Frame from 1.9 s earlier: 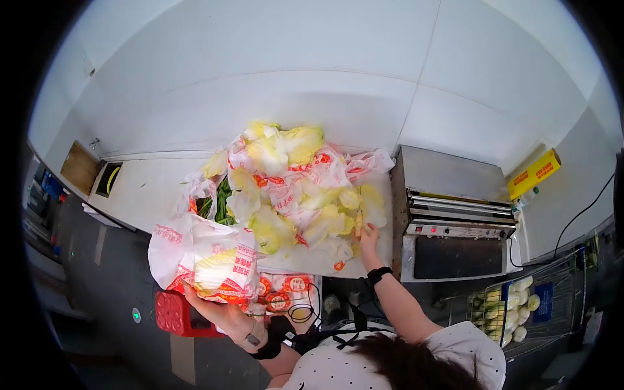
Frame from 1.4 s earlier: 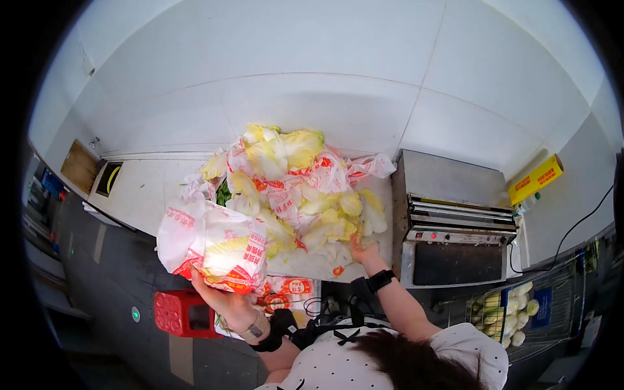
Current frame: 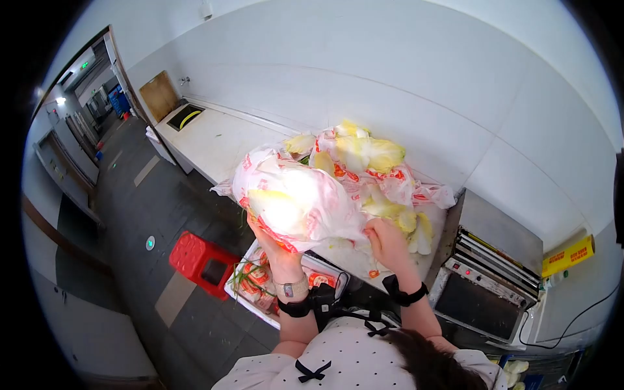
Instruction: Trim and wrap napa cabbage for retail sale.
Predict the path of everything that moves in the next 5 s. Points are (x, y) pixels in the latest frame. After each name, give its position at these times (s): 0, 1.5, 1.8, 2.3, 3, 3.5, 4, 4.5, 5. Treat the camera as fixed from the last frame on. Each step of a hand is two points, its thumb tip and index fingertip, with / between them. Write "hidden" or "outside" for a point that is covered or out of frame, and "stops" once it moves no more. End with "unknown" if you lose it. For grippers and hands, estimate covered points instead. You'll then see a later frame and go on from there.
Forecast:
whole napa cabbage: (283, 203) (311, 213) (315, 212) (311, 207) (385, 195) (429, 193) (433, 185) (438, 178) (448, 191)
white plastic wrapper with red print: (297, 200) (303, 195) (313, 178) (287, 187) (362, 207) (415, 204) (425, 197) (424, 192) (367, 144)
left hand: (248, 205)/(270, 183) (265, 208)/(287, 192) (277, 218)/(298, 200) (267, 208)/(288, 189) (387, 217)/(351, 179) (401, 212)/(390, 186) (418, 200)/(411, 187) (406, 201)/(405, 195) (318, 76)/(316, 74)
right hand: (369, 232)/(370, 230) (365, 215)/(359, 205) (361, 212)/(361, 214) (347, 236)/(368, 191) (426, 226)/(397, 203) (458, 226)/(437, 201) (463, 213)/(438, 192) (466, 206)/(444, 185) (470, 217)/(450, 195)

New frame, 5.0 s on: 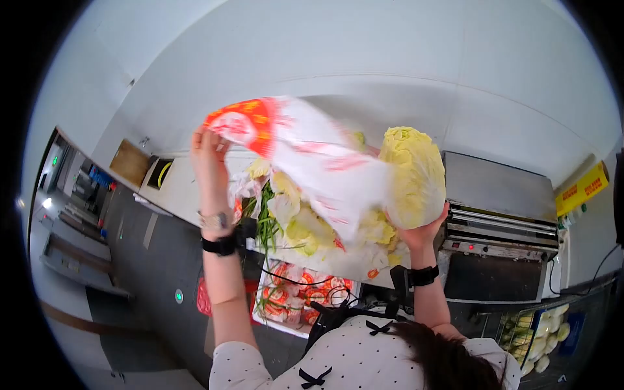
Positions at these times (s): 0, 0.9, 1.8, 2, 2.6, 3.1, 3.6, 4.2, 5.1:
whole napa cabbage: (413, 178) (462, 186) (429, 175) (426, 180) (426, 195) (423, 200) (421, 205) (408, 213) (439, 199)
white plastic wrapper with red print: (302, 161) (254, 208) stops
left hand: (209, 128)/(209, 125) (325, 382)/(340, 379) (412, 180)/(415, 143) (395, 171)/(408, 154) (333, 174)/(309, 149) (427, 224)/(440, 187) (414, 236)/(414, 233) (401, 251)/(405, 250) (356, 177)/(334, 150)
right hand: (448, 202)/(419, 180) (491, 226)/(458, 190) (479, 204)/(444, 175) (474, 205)/(438, 179) (470, 212)/(432, 195) (471, 218)/(431, 194) (469, 219)/(430, 198) (455, 225)/(420, 207) (458, 223)/(420, 209)

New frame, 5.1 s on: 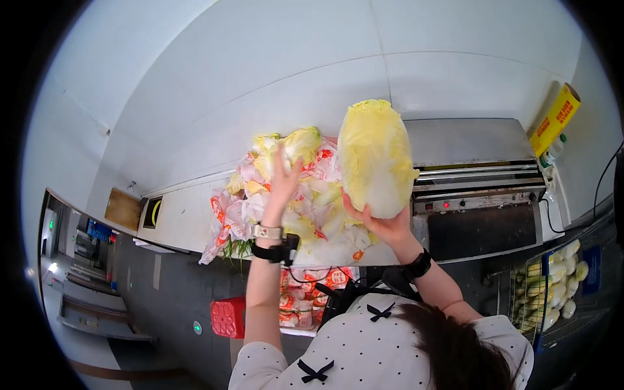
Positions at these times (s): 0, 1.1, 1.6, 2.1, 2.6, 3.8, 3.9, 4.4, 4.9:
whole napa cabbage: (375, 159) (293, 179) (235, 219) (241, 232) (249, 234) (217, 241) (215, 243) (203, 263) (218, 245)
large outer cabbage leaf: hidden hidden (245, 186) (237, 217) (253, 220) (278, 281) (283, 285) (272, 183) (245, 149)
left hand: (302, 163)/(280, 145) (251, 210)/(272, 168) (231, 263)/(238, 197) (222, 266)/(230, 225) (224, 260)/(238, 226) (194, 264)/(201, 233) (192, 267)/(198, 236) (186, 286)/(190, 257) (200, 267)/(211, 240)
right hand: (403, 177)/(360, 174) (365, 180)/(357, 182) (259, 227)/(254, 192) (242, 248)/(246, 225) (248, 253)/(258, 229) (290, 291)/(287, 285) (292, 292)/(293, 286) (272, 179)/(276, 181) (237, 254)/(236, 217)

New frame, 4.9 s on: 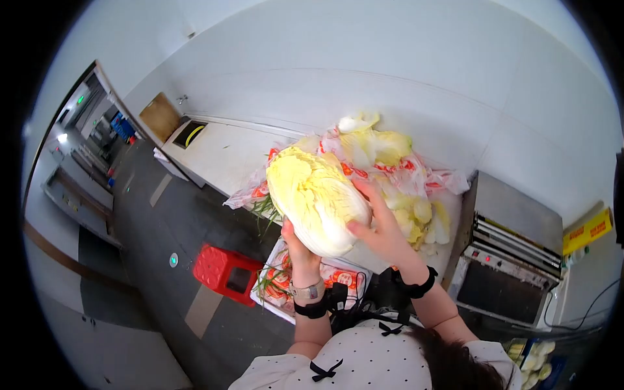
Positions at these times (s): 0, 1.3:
whole napa cabbage: (318, 201) (420, 187)
left hand: (283, 215)/(298, 190) (400, 221)/(396, 185)
right hand: (347, 220)/(357, 182) (447, 207)/(420, 186)

